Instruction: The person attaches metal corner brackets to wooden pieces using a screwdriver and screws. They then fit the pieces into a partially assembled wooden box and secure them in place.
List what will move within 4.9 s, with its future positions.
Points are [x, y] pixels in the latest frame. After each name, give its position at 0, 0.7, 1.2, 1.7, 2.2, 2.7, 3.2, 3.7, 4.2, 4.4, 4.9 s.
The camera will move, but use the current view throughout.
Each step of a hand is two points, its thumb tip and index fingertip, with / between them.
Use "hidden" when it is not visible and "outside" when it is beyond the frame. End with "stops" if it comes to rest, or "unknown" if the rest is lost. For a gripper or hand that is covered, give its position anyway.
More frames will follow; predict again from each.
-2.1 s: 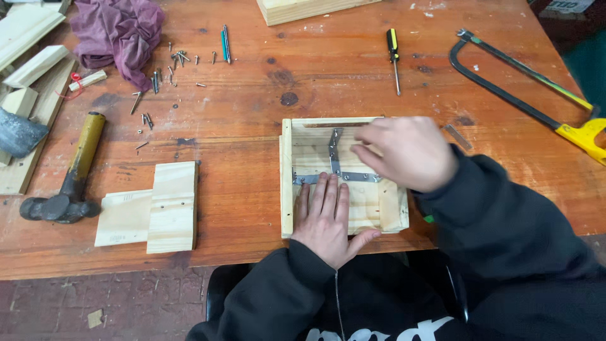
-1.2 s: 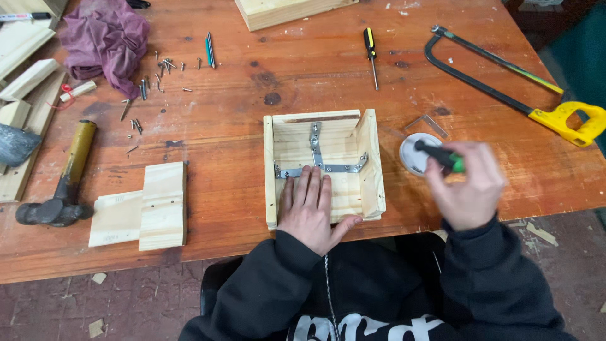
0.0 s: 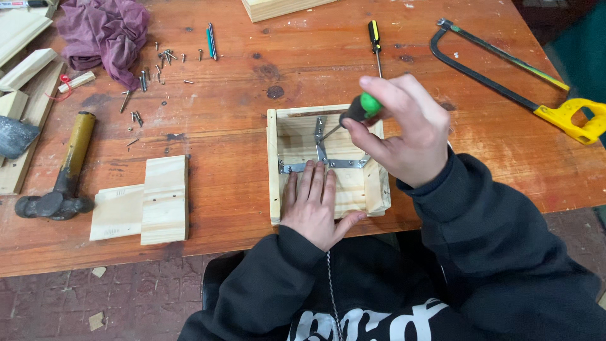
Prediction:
green and black screwdriver: [352, 115] [356, 92] [337, 92] [345, 95] [350, 98] [345, 97] [343, 100] [345, 98] [345, 100] [349, 100] [343, 103]
right hand: [346, 115]/[362, 81] [357, 91]/[380, 53] [344, 88]/[349, 46] [349, 92]/[372, 62] [347, 93]/[375, 60] [354, 92]/[367, 58] [348, 100]/[366, 66] [347, 97]/[371, 64] [344, 99]/[369, 70] [340, 96]/[363, 60] [348, 104]/[360, 70]

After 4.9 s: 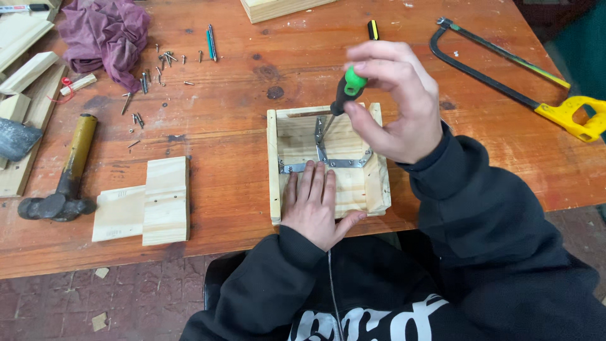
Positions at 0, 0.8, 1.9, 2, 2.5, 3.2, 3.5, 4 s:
right hand: [346, 103]/[357, 69] [349, 96]/[363, 67] [333, 103]/[362, 70] [336, 104]/[359, 72] [338, 104]/[360, 71] [340, 104]/[355, 65] [333, 104]/[357, 66] [341, 101]/[359, 68]

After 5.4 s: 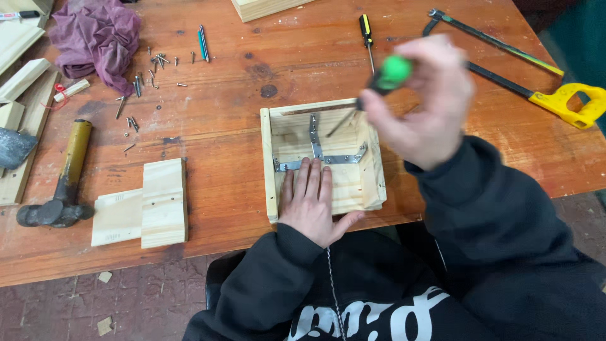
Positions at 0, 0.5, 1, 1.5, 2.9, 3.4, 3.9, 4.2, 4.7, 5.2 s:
green and black screwdriver: [367, 99] [443, 145] [415, 153] [384, 187] stops
small metal screw: hidden hidden hidden hidden [365, 145] [314, 157] stops
right hand: [365, 90]/[396, 53] [423, 158]/[459, 166] [391, 173]/[404, 168] [430, 151]/[430, 145] [367, 145]/[361, 140] [318, 154]/[317, 155] [318, 158]/[317, 152] [320, 156]/[317, 154] [317, 150]/[321, 147] [384, 180]/[383, 159]

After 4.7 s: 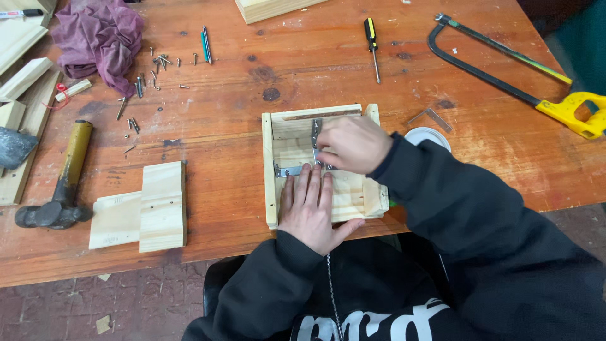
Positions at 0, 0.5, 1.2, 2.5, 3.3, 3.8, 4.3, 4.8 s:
green and black screwdriver: [391, 202] [391, 202] [464, 138] [352, 111] [336, 115] [335, 117] [336, 122] [342, 123]
right hand: [322, 157]/[326, 153] [390, 188]/[389, 167] [469, 137]/[497, 123] [354, 97]/[375, 52] [317, 110]/[331, 71] [319, 119]/[340, 81] [333, 113]/[339, 80] [340, 111]/[347, 76]

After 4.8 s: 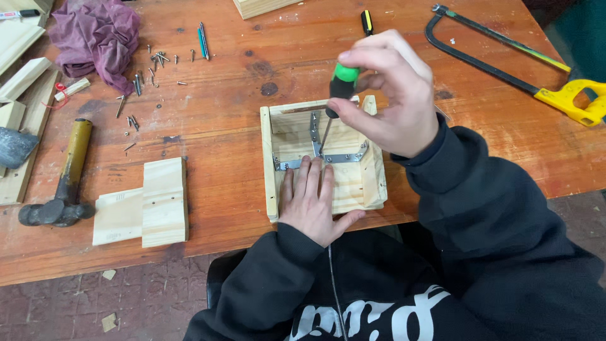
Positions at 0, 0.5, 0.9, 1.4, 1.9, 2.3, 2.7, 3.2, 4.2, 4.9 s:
green and black screwdriver: [336, 102] [339, 95] [330, 100] [333, 103] [326, 103] [332, 101] [327, 100] [324, 100] [331, 95] [326, 89]
right hand: [337, 99]/[342, 62] [329, 93]/[347, 57] [320, 106]/[330, 63] [331, 101]/[339, 58] [332, 99]/[330, 63] [335, 98]/[343, 64] [329, 100]/[335, 58] [327, 98]/[332, 59] [324, 97]/[340, 46] [320, 90]/[334, 37]

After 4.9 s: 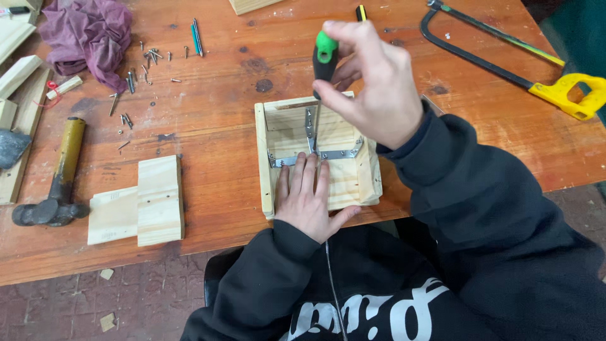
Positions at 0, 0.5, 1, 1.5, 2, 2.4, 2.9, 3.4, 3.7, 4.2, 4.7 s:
green and black screwdriver: [321, 85] [321, 87] [481, 115] [407, 150] [398, 146] [395, 146] [395, 145] [397, 145] [397, 145] [390, 143] [390, 143]
wooden box with metal brackets: [317, 154] [319, 155] [322, 153] [314, 127] [308, 109] [306, 106] [304, 97] [305, 97] [305, 97] [301, 94] [301, 94]
left hand: [361, 209]/[323, 163] [362, 209]/[324, 164] [360, 209]/[328, 162] [350, 181]/[321, 138] [339, 161]/[313, 130] [322, 157]/[313, 137] [308, 154]/[310, 130] [313, 156]/[313, 134] [320, 159]/[314, 137] [305, 191]/[292, 171] [186, 233]/[141, 224]
right hand: [315, 86]/[329, 32] [319, 85]/[329, 35] [481, 132]/[536, 138] [409, 164]/[422, 168] [395, 165]/[399, 157] [392, 166]/[399, 157] [392, 167]/[401, 156] [394, 164]/[401, 159] [396, 162]/[401, 162] [334, 181]/[337, 182] [185, 206]/[177, 186]

